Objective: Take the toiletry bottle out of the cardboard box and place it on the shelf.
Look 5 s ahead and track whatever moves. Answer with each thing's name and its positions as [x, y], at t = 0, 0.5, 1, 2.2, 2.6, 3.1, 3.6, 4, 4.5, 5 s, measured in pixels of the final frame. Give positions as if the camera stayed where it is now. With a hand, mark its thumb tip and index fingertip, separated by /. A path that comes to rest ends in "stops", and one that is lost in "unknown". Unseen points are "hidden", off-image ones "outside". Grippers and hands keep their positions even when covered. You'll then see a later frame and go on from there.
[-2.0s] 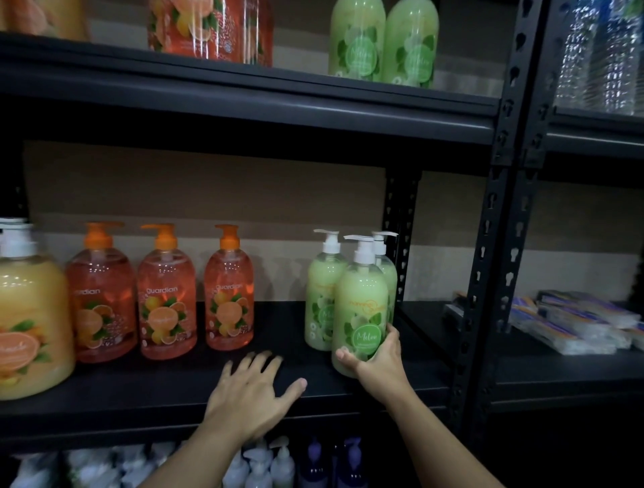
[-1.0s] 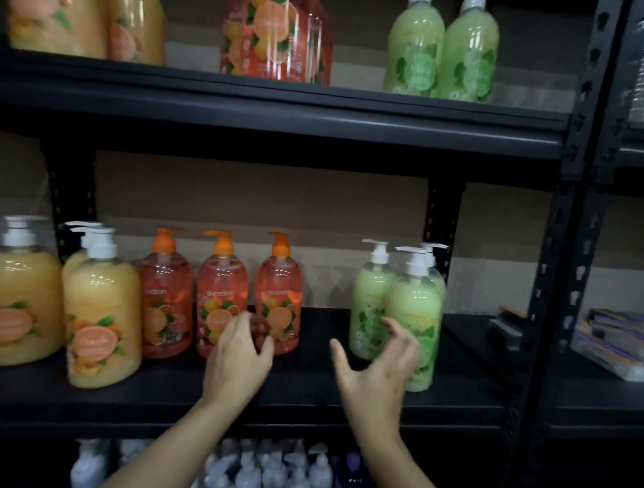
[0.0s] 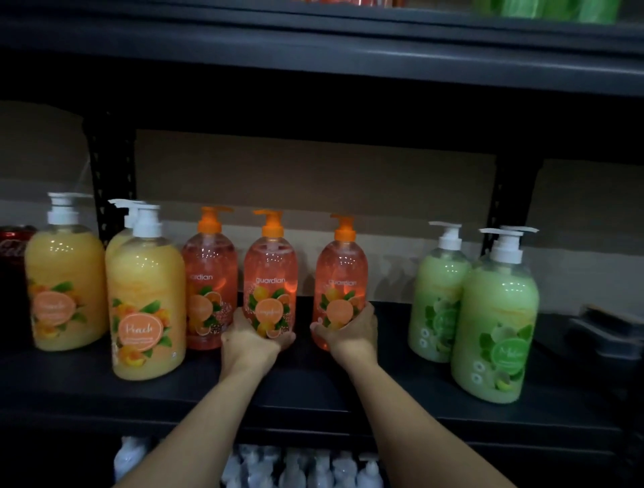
orange grapefruit pump bottle: [209, 287] [209, 287] [209, 287] [209, 287] [209, 287] [209, 287] [215, 285] [230, 302] [298, 310] [304, 307]
orange grapefruit pump bottle: [271, 283] [275, 278] [290, 282] [287, 280] [276, 280] stops
left hand: [295, 331]/[252, 314] [299, 329]/[262, 312] [310, 333]/[278, 310] [307, 332]/[267, 314] [268, 334]/[244, 312] [183, 299]/[83, 258] [181, 292]/[112, 253] [187, 288]/[113, 257] [253, 323]/[243, 295] [265, 363]/[245, 334]
right hand: [312, 322]/[358, 302] [320, 326]/[367, 298] [312, 324]/[358, 298] [310, 331]/[349, 302] [309, 315]/[368, 279] [202, 311]/[239, 269] [190, 299]/[239, 260] [208, 316]/[266, 272] [278, 324]/[326, 279] [272, 342]/[334, 295]

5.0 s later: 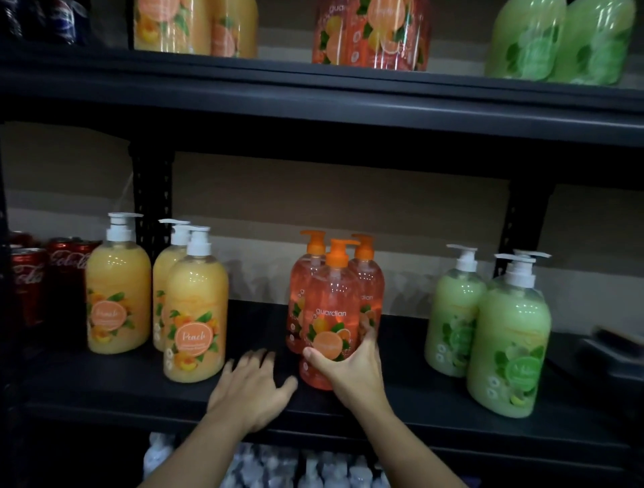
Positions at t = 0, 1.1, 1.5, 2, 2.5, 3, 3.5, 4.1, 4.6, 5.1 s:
yellow peach pump bottle: [195, 313] [195, 313] [195, 313] [195, 313] [195, 313] [210, 309] [237, 300] [236, 290] stops
left hand: [294, 371]/[274, 344] [295, 372]/[274, 346] [295, 372]/[274, 346] [295, 371]/[277, 345] [131, 312]/[135, 305] [174, 322]/[155, 308] [197, 337]/[167, 323] [186, 338]/[159, 324] [192, 333]/[161, 320] [192, 333]/[162, 317]
right hand: [303, 353]/[358, 311] [307, 346]/[362, 309] [309, 346]/[363, 310] [306, 345]/[370, 305] [188, 346]/[244, 295] [168, 353]/[231, 309] [201, 336]/[254, 313] [202, 327]/[247, 305] stops

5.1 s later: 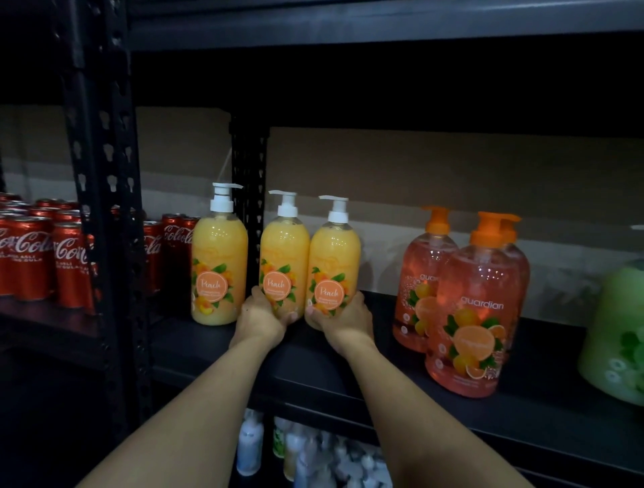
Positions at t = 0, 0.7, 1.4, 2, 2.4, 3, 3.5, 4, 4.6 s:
yellow peach pump bottle: [284, 264] [283, 264] [270, 243] stops
yellow peach pump bottle: [218, 264] [218, 264] [218, 260] [227, 266] [273, 281] [297, 277] stops
left hand: [294, 314]/[264, 295] [293, 313]/[262, 294] [238, 293]/[204, 285] [243, 312]/[201, 291] [291, 335]/[247, 305] [319, 334]/[270, 299] [321, 334]/[273, 304] stops
right hand: [307, 307]/[347, 292] [301, 314]/[337, 296] [306, 340]/[356, 321] [303, 344]/[346, 333] [306, 349]/[348, 328] [314, 350]/[348, 327] [314, 350]/[348, 328] [315, 349]/[348, 328] [316, 348]/[348, 334]

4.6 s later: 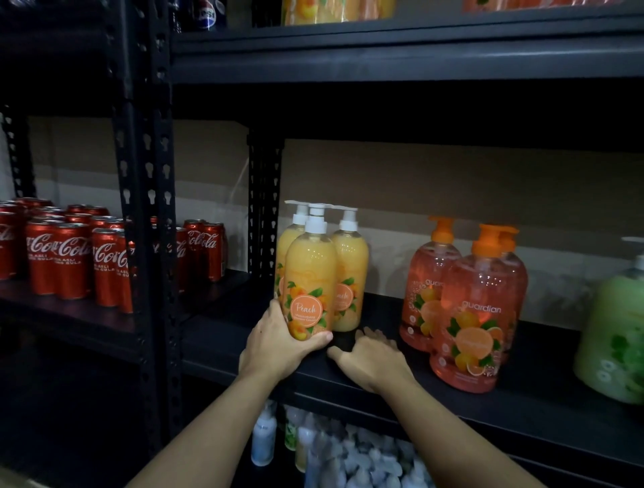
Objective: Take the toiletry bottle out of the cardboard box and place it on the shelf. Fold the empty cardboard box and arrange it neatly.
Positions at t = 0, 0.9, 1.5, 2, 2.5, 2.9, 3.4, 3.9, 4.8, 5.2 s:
left hand: [336, 335]/[290, 310] outside outside outside outside outside unknown
right hand: [330, 346]/[358, 333] outside outside outside unknown

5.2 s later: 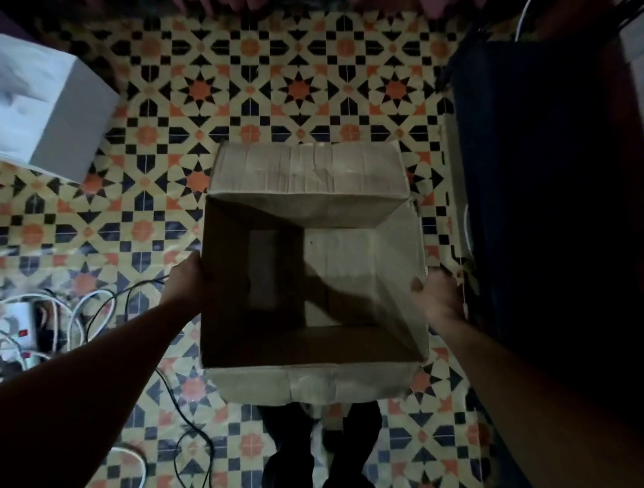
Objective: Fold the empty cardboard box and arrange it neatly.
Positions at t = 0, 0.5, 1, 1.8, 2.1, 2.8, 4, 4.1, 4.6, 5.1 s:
worn cardboard box with creased flaps: [312, 280] [313, 279] [314, 275] [317, 274] [318, 274] [314, 267] [318, 303] [319, 282] [317, 274] [317, 277]
left hand: [212, 276]/[207, 265] [213, 302]/[218, 322] [147, 343]/[171, 339] [224, 267]/[203, 219] [214, 209]/[199, 197] [182, 132]/[199, 157] [211, 394]/[200, 375] [200, 356]/[193, 370] [225, 288]/[215, 280] [217, 317]/[222, 310]
right hand: [416, 279]/[423, 286] [411, 320]/[423, 287] [398, 326]/[416, 306] [388, 368]/[401, 337] [397, 249]/[404, 225] [436, 163]/[417, 172] [432, 384]/[432, 376] [446, 346]/[432, 355] [405, 323]/[426, 281] [414, 326]/[420, 298]

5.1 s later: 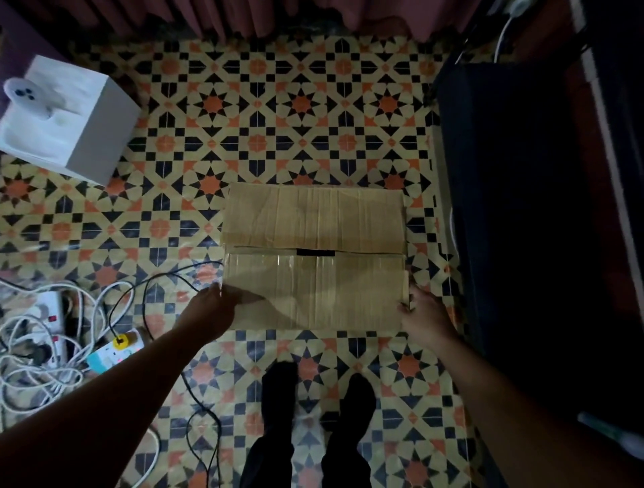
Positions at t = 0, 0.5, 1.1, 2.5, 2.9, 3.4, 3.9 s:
worn cardboard box with creased flaps: [315, 258] [338, 265] [338, 265] hidden hidden hidden hidden
left hand: [232, 293]/[235, 290] [398, 300]/[381, 295] unknown
right hand: [397, 303]/[404, 281] [526, 383]/[510, 357] unknown

